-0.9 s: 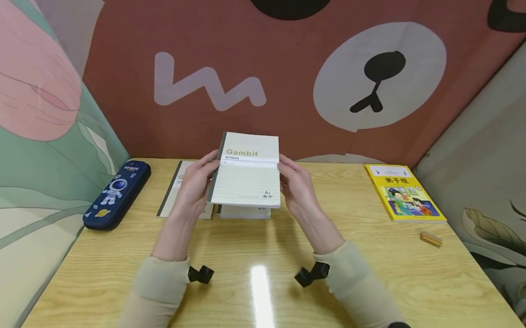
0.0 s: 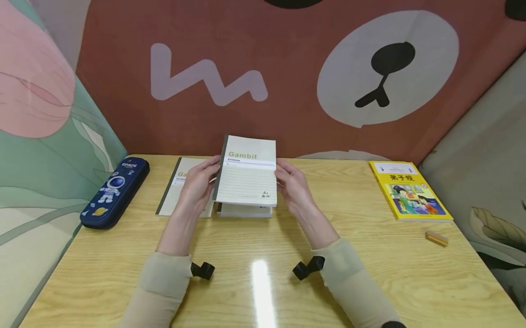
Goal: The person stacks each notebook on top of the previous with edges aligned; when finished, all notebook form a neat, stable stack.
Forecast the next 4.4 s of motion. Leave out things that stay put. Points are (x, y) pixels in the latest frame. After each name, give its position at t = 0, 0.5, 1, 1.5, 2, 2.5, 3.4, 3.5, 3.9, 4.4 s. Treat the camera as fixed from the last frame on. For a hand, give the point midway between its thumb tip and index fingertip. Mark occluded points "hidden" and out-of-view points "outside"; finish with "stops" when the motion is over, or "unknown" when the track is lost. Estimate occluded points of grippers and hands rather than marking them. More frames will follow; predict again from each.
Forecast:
white Gambit notebook: (247, 169) (246, 175) (247, 178) (247, 180) stops
left hand: (220, 159) (222, 164) (223, 169) (225, 173) unknown
right hand: (276, 164) (273, 168) (275, 172) (274, 177) stops

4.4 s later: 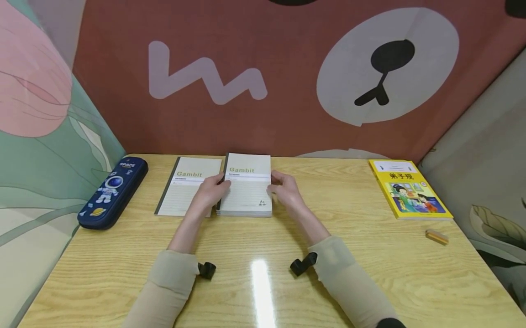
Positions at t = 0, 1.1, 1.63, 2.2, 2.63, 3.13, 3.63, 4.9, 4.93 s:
white Gambit notebook: (189, 185) (189, 185) (190, 186) (190, 186) (186, 188) (179, 189) (178, 183) (235, 171) (236, 172)
left hand: (228, 177) (200, 167) (174, 174) (166, 175) (162, 177) (161, 188) unknown
right hand: (271, 179) (231, 165) (199, 173) (197, 177) (204, 176) (206, 182) (207, 177) (262, 167) (263, 167)

